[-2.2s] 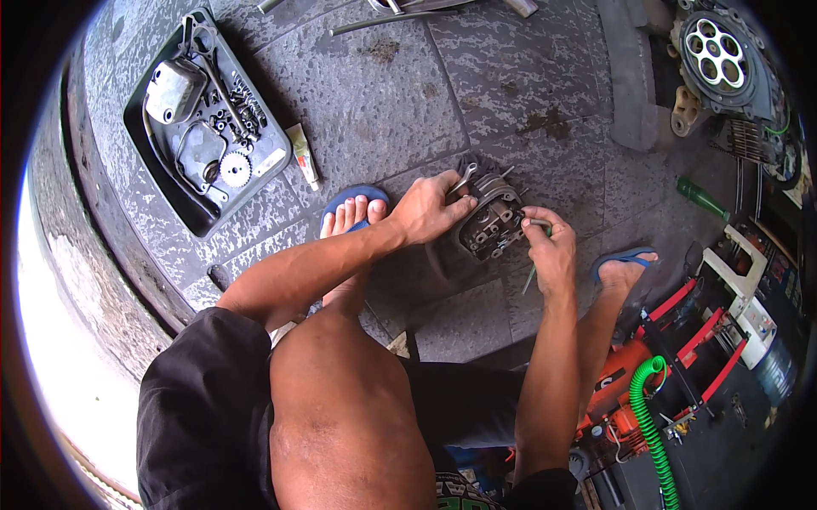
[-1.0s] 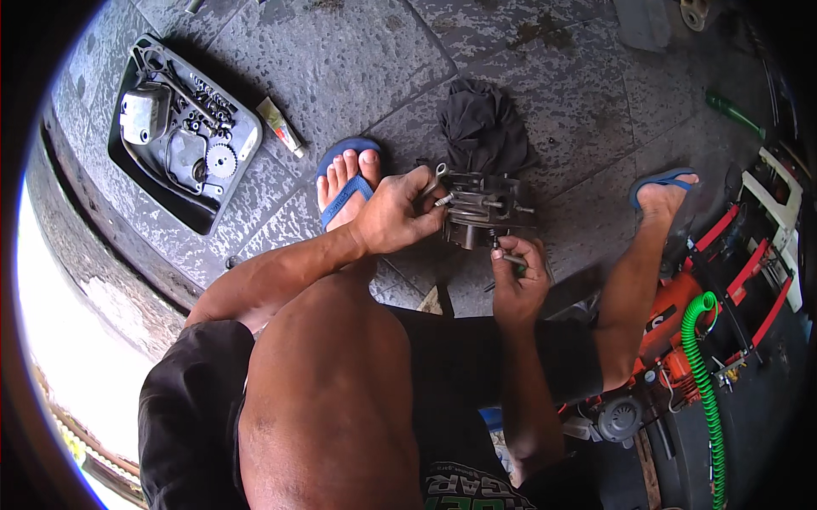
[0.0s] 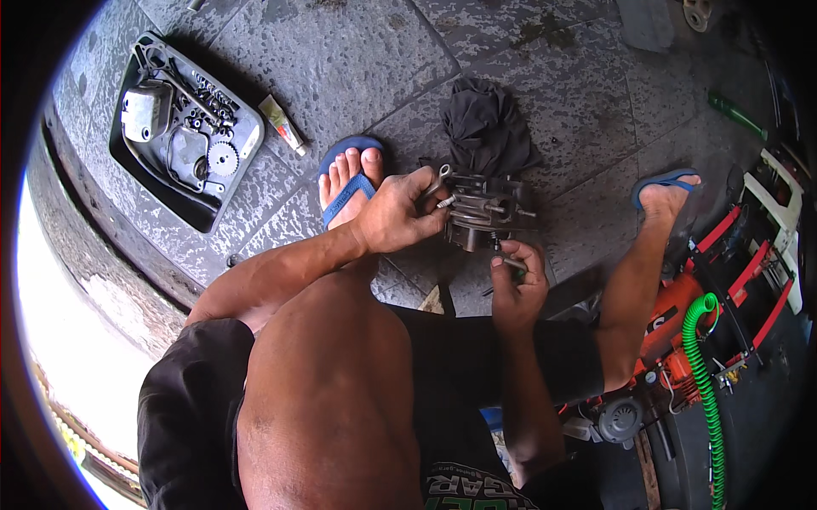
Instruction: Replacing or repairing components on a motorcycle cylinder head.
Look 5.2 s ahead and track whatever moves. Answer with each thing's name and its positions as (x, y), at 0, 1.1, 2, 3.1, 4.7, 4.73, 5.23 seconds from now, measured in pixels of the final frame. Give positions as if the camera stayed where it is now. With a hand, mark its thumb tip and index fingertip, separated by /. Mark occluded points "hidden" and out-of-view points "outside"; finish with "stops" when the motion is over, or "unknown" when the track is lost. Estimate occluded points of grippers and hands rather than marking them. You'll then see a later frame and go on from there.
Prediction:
motorcycle cylinder head: (485, 212) (487, 210) (488, 209) (486, 188) (499, 134) (501, 128) (512, 118)
silver offset ring wrench: (435, 185) (438, 185) (439, 187) (437, 160) (449, 99) (450, 93) (453, 79)
slim green tool with metal tip: (513, 268) (514, 269) (516, 270) (530, 241) (550, 106) (550, 96) (569, 127)
left hand: (444, 211)/(438, 196) (444, 210)/(436, 197) (447, 213)/(437, 198) (451, 182)/(444, 169) (469, 111)/(457, 114) (471, 102)/(459, 108) (483, 86)/(471, 96)
right hand: (498, 258)/(503, 244) (494, 252)/(508, 239) (498, 253)/(512, 238) (514, 221)/(516, 207) (527, 93)/(531, 88) (525, 85)/(529, 82) (528, 69)/(529, 72)

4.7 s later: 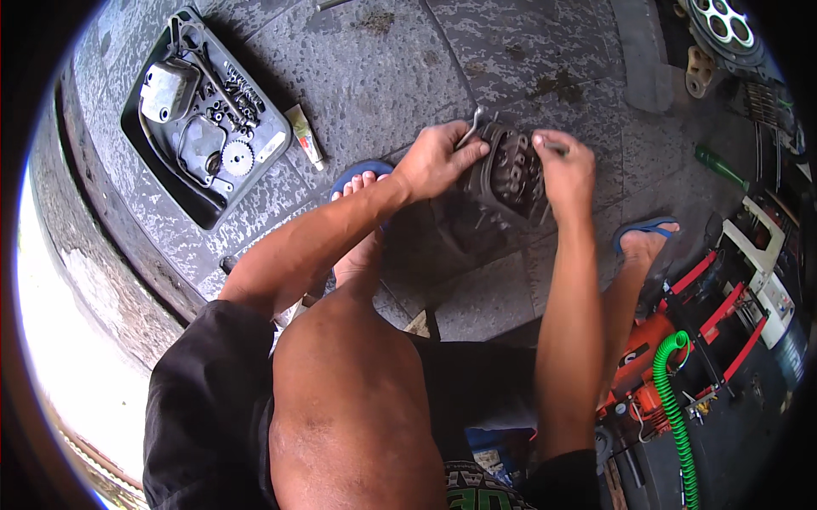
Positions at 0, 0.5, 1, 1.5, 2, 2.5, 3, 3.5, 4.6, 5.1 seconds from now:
motorcycle cylinder head: (508, 172) (519, 164) (547, 179) (544, 178) (542, 180) (538, 180) (533, 176) (522, 171) (497, 185) (499, 184)
silver offset ring wrench: (468, 134) (474, 121) (527, 124) (519, 123) (515, 124) (512, 124) (502, 125) (485, 122) (459, 145) (457, 143)
slim green tool with metal tip: (555, 148) (568, 177) (579, 129) (595, 234) (582, 236) (583, 233) (581, 238) (565, 251) (490, 266) (472, 265)
left hand: (487, 146)/(474, 148) (500, 132)/(486, 139) (546, 141)/(529, 141) (542, 137)/(523, 141) (539, 140)/(520, 142) (536, 140)/(515, 144) (527, 140)/(508, 145) (509, 134)/(492, 142) (481, 155)/(469, 158) (476, 150)/(465, 157)
right hand: (536, 135)/(539, 132) (540, 121)/(539, 123) (559, 121)/(555, 122) (592, 183)/(590, 175) (574, 190)/(576, 181) (573, 187)/(573, 182) (570, 191)/(570, 187) (564, 200)/(561, 197) (508, 240)/(491, 242) (497, 242)/(479, 243)

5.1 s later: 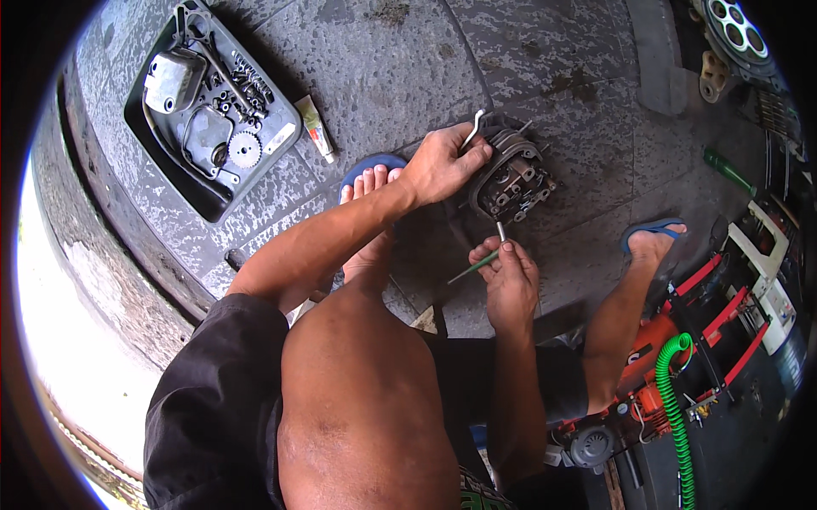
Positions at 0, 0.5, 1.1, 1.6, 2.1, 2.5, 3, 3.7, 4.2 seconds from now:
silver offset ring wrench: (468, 138) (427, 177) (467, 253) (467, 247) (487, 248) (474, 257) (487, 233) (543, 223) (541, 233)
slim green tool with metal tip: (483, 261) (469, 273) (440, 305) (448, 297) (455, 293) (454, 269) hidden hidden hidden
left hand: (488, 145)/(476, 152) (434, 157)/(446, 173) (452, 280)/(482, 269) (450, 259)/(457, 252) (476, 207)/(514, 159) (480, 206)/(516, 158) (478, 204)/(516, 157) (500, 213)/(517, 195) (442, 180)/(463, 146)
right hand: (508, 239)/(490, 239) (480, 243)/(468, 250) (496, 241)/(470, 242) (478, 243)/(465, 240) (485, 238)/(468, 237) (499, 235)/(474, 236) (489, 224)/(476, 233) (554, 217)/(555, 218) (488, 197)/(498, 201)

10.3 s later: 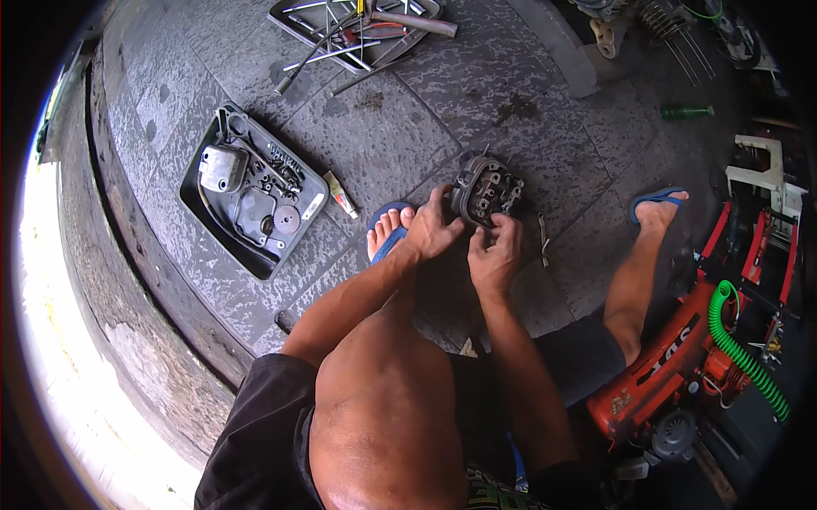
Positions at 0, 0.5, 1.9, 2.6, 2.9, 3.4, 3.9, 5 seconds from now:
small valve adjuster screw with nut: (486, 226) (486, 226) (487, 224) (488, 224) (487, 230) (484, 228) (500, 260) (512, 284)
left hand: (460, 219)/(447, 183) (461, 219)/(447, 183) (460, 219)/(446, 182) (461, 219)/(446, 182) (460, 221)/(447, 183) (457, 218)/(446, 183) (492, 259)/(493, 245) (506, 286)/(504, 278)
right hand: (477, 219)/(492, 216) (487, 224)/(494, 219) (479, 220)/(491, 216) (482, 222)/(492, 221) (488, 229)/(488, 220) (488, 223)/(489, 217) (505, 262)/(509, 248) (516, 283)/(517, 278)

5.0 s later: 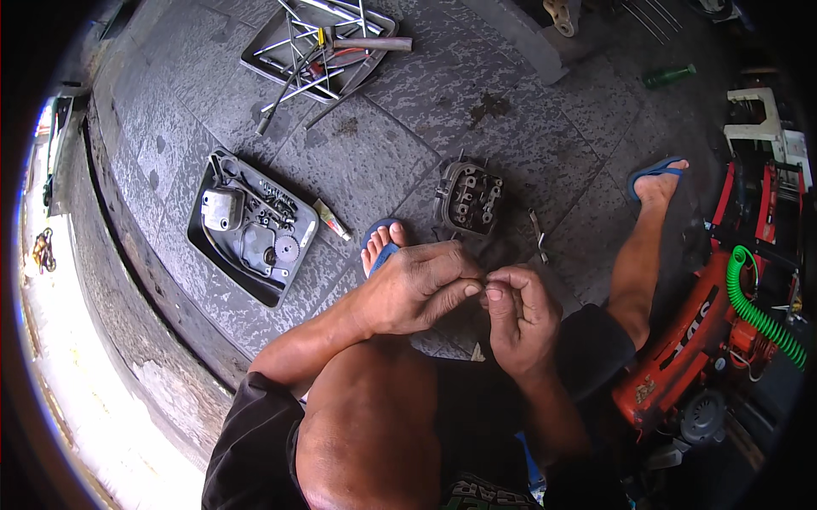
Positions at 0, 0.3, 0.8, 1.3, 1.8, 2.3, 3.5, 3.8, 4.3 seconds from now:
small valve adjuster screw with nut: (484, 284) (488, 284) (573, 330) (630, 364) (638, 371) (634, 333) (500, 256) (497, 252) (486, 241)
left hand: (475, 287)/(475, 279) (485, 271)/(472, 287) (585, 312)/(541, 321) (632, 368)/(609, 347) (624, 380)/(635, 359) (644, 351)/(631, 328) (495, 245)/(503, 250) (489, 245)/(496, 251) (481, 237)/(489, 239)
right hand: (489, 283)/(491, 277) (495, 287)/(503, 278) (573, 340)/(600, 327) (630, 367)/(654, 352) (631, 379)/(657, 370) (616, 336)/(638, 324) (504, 247)/(503, 244) (499, 247)/(497, 243) (487, 240)/(491, 236)

